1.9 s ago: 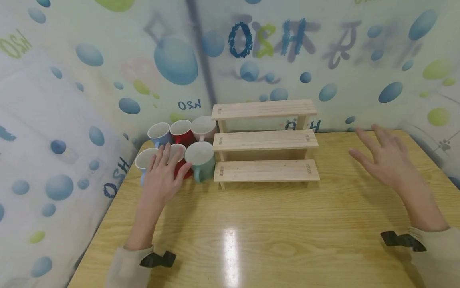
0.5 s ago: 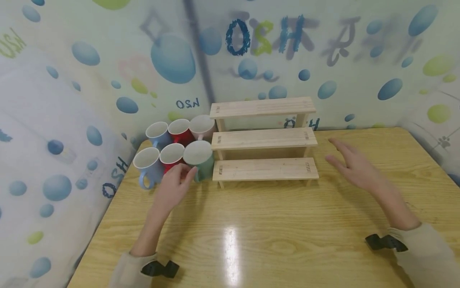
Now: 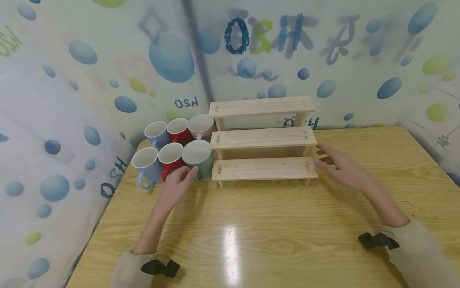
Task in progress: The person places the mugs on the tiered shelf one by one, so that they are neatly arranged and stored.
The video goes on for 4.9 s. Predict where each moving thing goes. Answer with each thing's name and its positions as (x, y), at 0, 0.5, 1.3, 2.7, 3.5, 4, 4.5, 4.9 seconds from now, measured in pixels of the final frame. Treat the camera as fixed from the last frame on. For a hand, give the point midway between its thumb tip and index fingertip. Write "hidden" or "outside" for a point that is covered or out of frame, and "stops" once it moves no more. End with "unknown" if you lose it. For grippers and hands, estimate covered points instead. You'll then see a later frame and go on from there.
green mug: (198, 158) (198, 158) (199, 157) (198, 162) (189, 151) (197, 135) (214, 117) (231, 109)
left hand: (192, 172) (195, 172) (193, 173) (181, 169) (169, 164) (176, 145) (193, 125) (211, 114)
right hand: (313, 153) (307, 159) stops

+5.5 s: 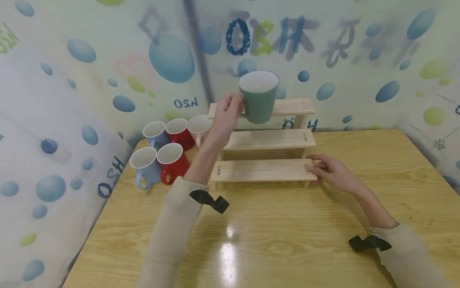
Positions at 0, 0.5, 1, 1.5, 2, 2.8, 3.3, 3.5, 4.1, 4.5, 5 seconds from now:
green mug: (259, 97) (277, 92) (286, 87) (290, 85) stops
left hand: (236, 101) (254, 91) (261, 82) (263, 78) (267, 79) (245, 84) (230, 92) (223, 96) (200, 110) (192, 126) (193, 135)

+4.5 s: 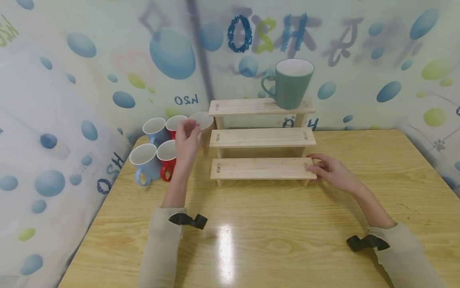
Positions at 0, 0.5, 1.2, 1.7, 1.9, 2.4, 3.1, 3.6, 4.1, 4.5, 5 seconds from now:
pink mug: (203, 126) (203, 126) (201, 127) (200, 127) (200, 126) (197, 122) (186, 113) (184, 104) (201, 94) (217, 91) (235, 85)
left hand: (192, 123) (193, 132) (199, 136) (196, 136) (195, 135) (190, 130) (175, 122) (166, 119) (178, 104) (193, 94) (211, 84)

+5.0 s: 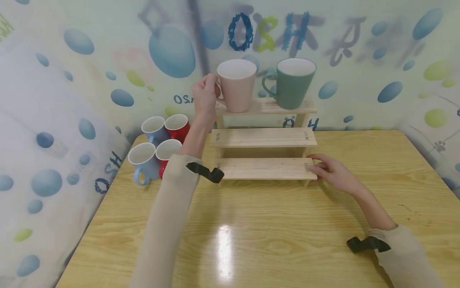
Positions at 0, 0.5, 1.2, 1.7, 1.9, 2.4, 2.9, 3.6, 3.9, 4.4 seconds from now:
left hand: (211, 83) (213, 83) (212, 81) (199, 80) (194, 85) (189, 104) (180, 125) (162, 147) (158, 157) (156, 163)

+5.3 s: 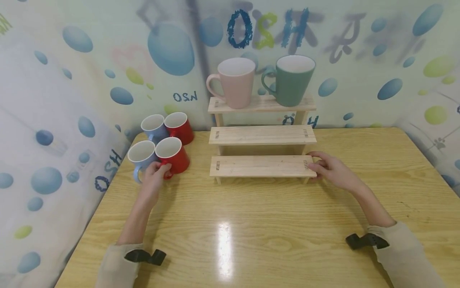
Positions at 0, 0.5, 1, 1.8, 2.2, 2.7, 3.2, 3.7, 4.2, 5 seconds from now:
red mug: (173, 154) (172, 156) (170, 156) (179, 148) (185, 149) (204, 145) (234, 141) (256, 137) (273, 130) (288, 122)
left hand: (164, 166) (159, 165) (153, 166) (158, 160) (163, 158) (182, 152) (211, 146) (234, 140) (249, 133) (265, 122)

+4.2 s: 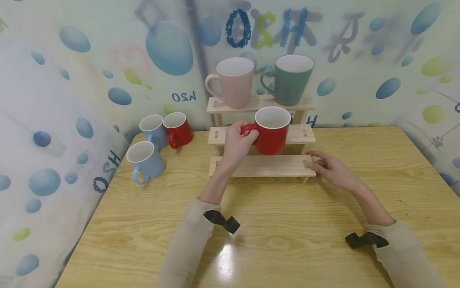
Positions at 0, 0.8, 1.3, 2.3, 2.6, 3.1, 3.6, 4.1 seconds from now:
red mug: (272, 130) (286, 122) (290, 121) stops
left hand: (248, 133) (264, 122) (268, 120) (267, 118) (261, 120) (240, 122) (209, 125) (178, 131)

